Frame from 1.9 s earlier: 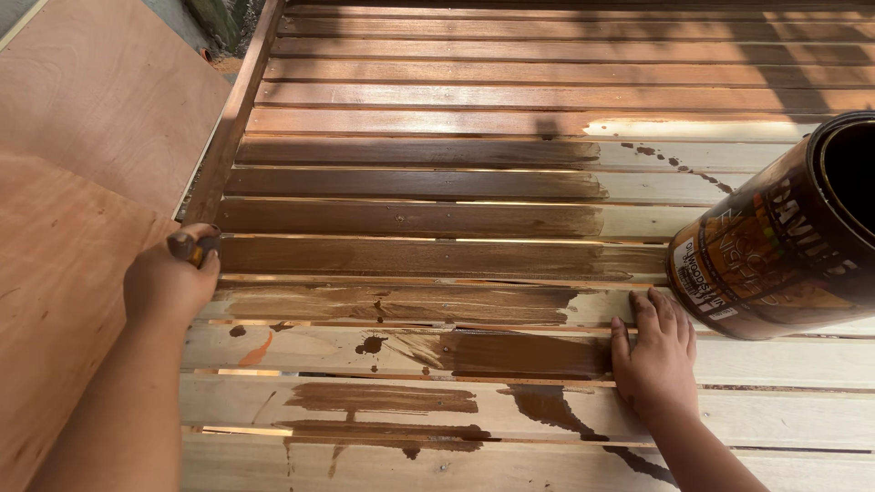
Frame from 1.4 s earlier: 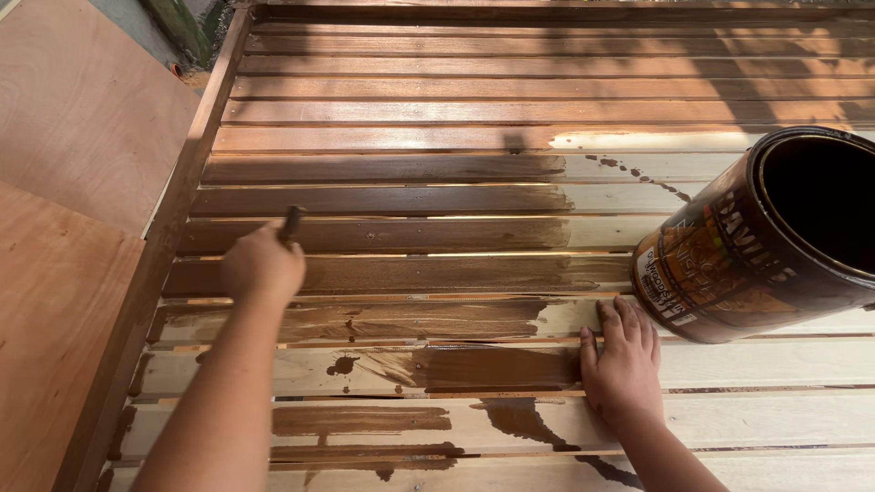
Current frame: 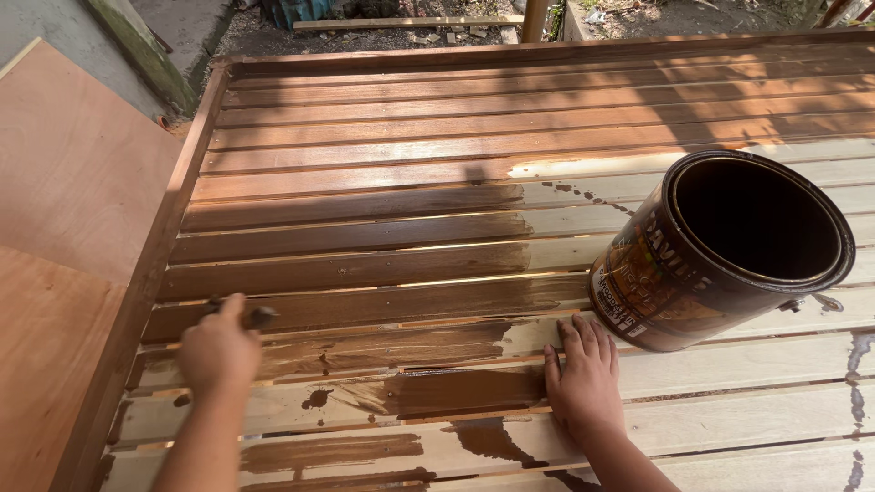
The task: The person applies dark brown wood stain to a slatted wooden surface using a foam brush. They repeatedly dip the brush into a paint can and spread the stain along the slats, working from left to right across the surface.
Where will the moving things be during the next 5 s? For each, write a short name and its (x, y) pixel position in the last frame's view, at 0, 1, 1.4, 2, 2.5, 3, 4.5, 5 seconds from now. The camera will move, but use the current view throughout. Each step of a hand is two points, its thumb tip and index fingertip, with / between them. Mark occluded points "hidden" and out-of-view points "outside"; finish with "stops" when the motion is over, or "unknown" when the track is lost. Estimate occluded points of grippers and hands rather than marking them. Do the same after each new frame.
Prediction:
yellow-handled brush wrapped in stained cloth: (241, 314) (263, 351) (603, 249) (747, 301) (813, 275) (684, 262) (96, 397) (332, 356)
open brown can of wood stain: (718, 253) (691, 250) (699, 266) (670, 294) (682, 267) (684, 248) (700, 247) (700, 247)
left hand: (250, 330)/(237, 293) (285, 331)/(266, 320) (639, 264)/(608, 198) (724, 323)/(721, 308) (851, 286)/(828, 245) (660, 253)/(667, 250) (125, 380)/(119, 353) (339, 349)/(342, 354)
right hand: (550, 348)/(566, 320) (759, 280)/(820, 296) (786, 353)/(853, 335) (766, 394)/(825, 377) (777, 352)/(843, 344) (781, 277)/(818, 279) (574, 381)/(599, 353) (576, 382)/(600, 354)

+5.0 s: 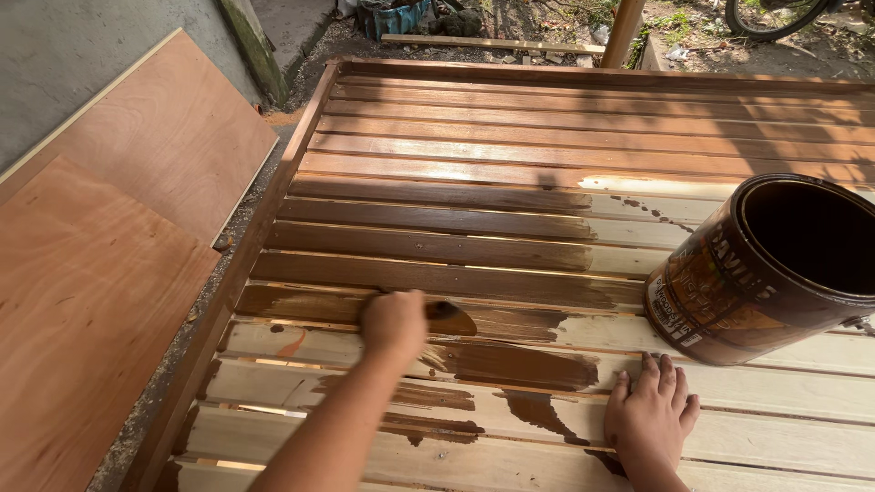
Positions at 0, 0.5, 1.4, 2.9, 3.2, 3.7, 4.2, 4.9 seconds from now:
yellow-handled brush wrapped in stained cloth: (410, 309) (349, 313) (273, 307) (416, 273) (340, 304) (560, 305) (563, 309) (576, 318)
left hand: (417, 304)/(418, 310) (363, 307)/(360, 292) (281, 323)/(293, 296) (432, 269)/(428, 256) (355, 295)/(355, 282) (572, 304)/(569, 292) (576, 309)/(573, 296) (595, 322)/(592, 306)
right hand: (626, 376)/(652, 356) (624, 375)/(651, 355) (625, 376)/(651, 354) (653, 378)/(665, 354) stops

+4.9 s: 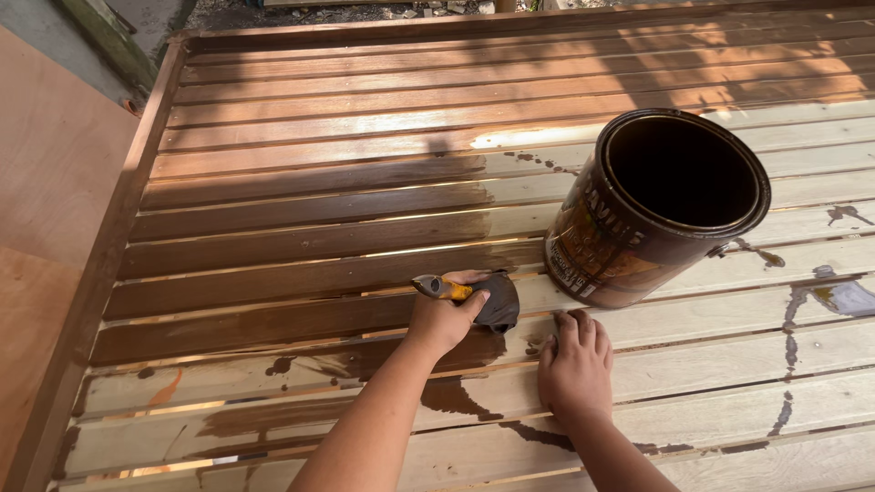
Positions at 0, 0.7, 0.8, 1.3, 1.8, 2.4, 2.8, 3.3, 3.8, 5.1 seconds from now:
yellow-handled brush wrapped in stained cloth: (472, 294) (76, 336) (147, 331) (407, 284) (75, 295) (461, 257) (358, 212) (808, 207) (682, 270) (235, 423)
open brown can of wood stain: (654, 208) (654, 208) (654, 208) (654, 208) (654, 208) (654, 208) (647, 207) (657, 233) (639, 255) (649, 208)
left hand: (489, 295)/(487, 278) (100, 330)/(96, 310) (160, 340)/(152, 313) (424, 277)/(419, 261) (97, 295)/(91, 281) (475, 255)/(475, 244) (359, 177)/(381, 182) (870, 222)/outside (651, 285)/(664, 276) (218, 410)/(223, 393)
right hand: (551, 338)/(564, 313) (548, 341)/(558, 315) (547, 339)/(558, 314) (541, 332)/(560, 316) (533, 327)/(557, 310) (536, 325)/(567, 311) (709, 203)/(765, 224) (706, 298)/(758, 290) (705, 335)/(740, 316) (693, 268)/(717, 288)

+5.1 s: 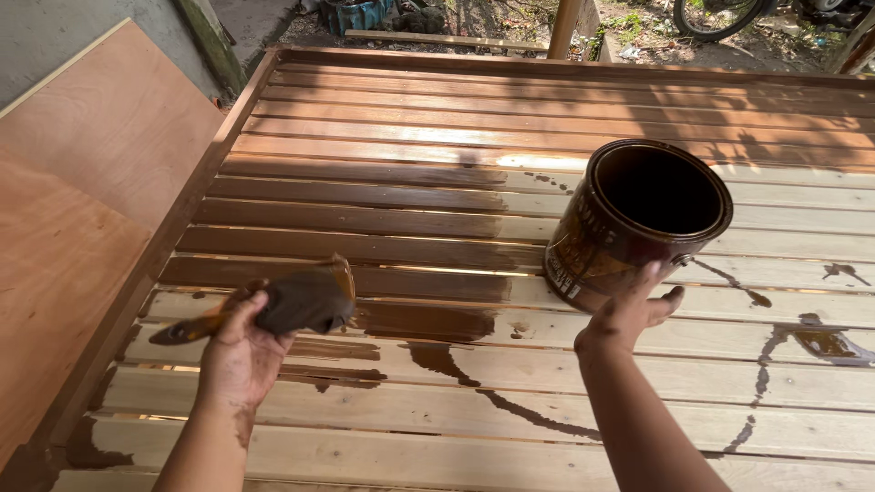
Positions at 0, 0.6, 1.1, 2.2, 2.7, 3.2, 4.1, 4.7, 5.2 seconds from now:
yellow-handled brush wrapped in stained cloth: (271, 307) (96, 343) (407, 339) (281, 291) (442, 307) (415, 307) (209, 303) (204, 300) (182, 313)
left hand: (261, 294)/(267, 284) (120, 337)/(120, 312) (409, 351)/(423, 326) (306, 286)/(308, 271) (445, 302)/(445, 290) (429, 306)/(428, 294) (218, 318)/(227, 292) (218, 304)/(220, 285) (202, 311)/(204, 305)
right hand: (649, 262)/(679, 293) (504, 342)/(550, 329) (509, 336)/(550, 324) (546, 341)/(575, 326) (547, 339)/(575, 324) (547, 339)/(575, 324) (541, 334)/(576, 328) (538, 332)/(579, 330) (534, 329)/(577, 332)

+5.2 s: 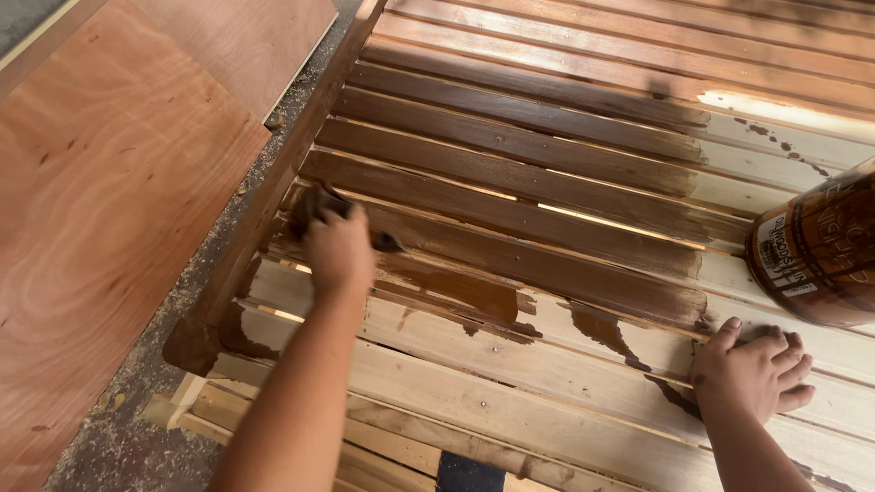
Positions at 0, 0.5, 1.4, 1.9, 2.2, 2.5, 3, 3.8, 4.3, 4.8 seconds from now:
yellow-handled brush wrapped in stained cloth: (336, 219) (356, 230) (365, 238) (372, 176) (325, 164) (353, 176) (293, 163) (390, 194) outside outside
open brown can of wood stain: (823, 249) (823, 249) (823, 249) (823, 249) (823, 249) (823, 249) (823, 249) (823, 249) (833, 224) (821, 245)
left hand: (357, 220)/(357, 213) (369, 237)/(370, 222) (355, 242)/(367, 208) (391, 195)/(395, 173) (337, 150)/(330, 130) (343, 158)/(337, 141) (311, 150)/(299, 138) (406, 186)/(394, 170) outside outside
right hand: (735, 323)/(787, 338) (542, 307)/(588, 265) (524, 305)/(573, 263) (523, 303)/(572, 261) (521, 303)/(570, 260) (521, 300)/(571, 257) (522, 300)/(574, 258) (744, 279)/outside outside outside

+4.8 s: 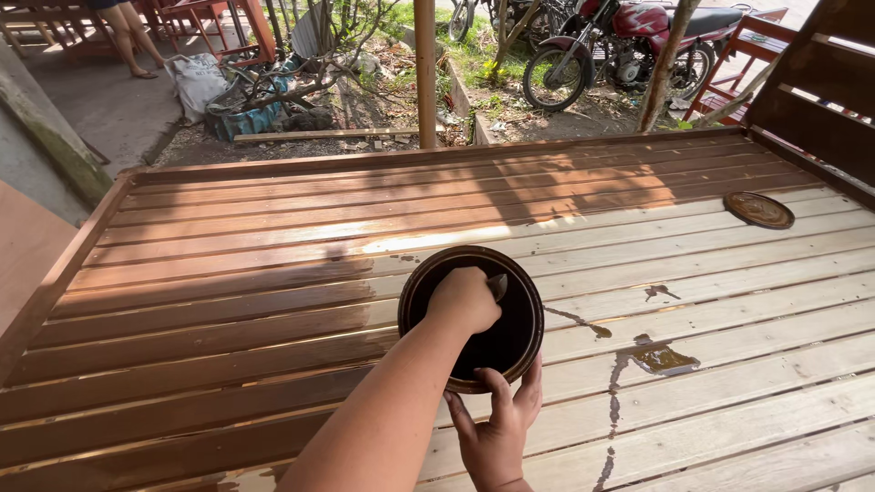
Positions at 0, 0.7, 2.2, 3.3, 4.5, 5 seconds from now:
yellow-handled brush wrapped in stained cloth: (489, 290) (435, 262) outside outside outside (102, 487)
open brown can of wood stain: (470, 320) (467, 300) (424, 313) stops
left hand: (493, 310)/(486, 298) (440, 252)/(433, 262) outside outside outside (106, 488)/(119, 485)
right hand: (449, 395)/(480, 370) (438, 359)/(487, 318) (266, 488)/(308, 432) (252, 487)/(296, 430) stops

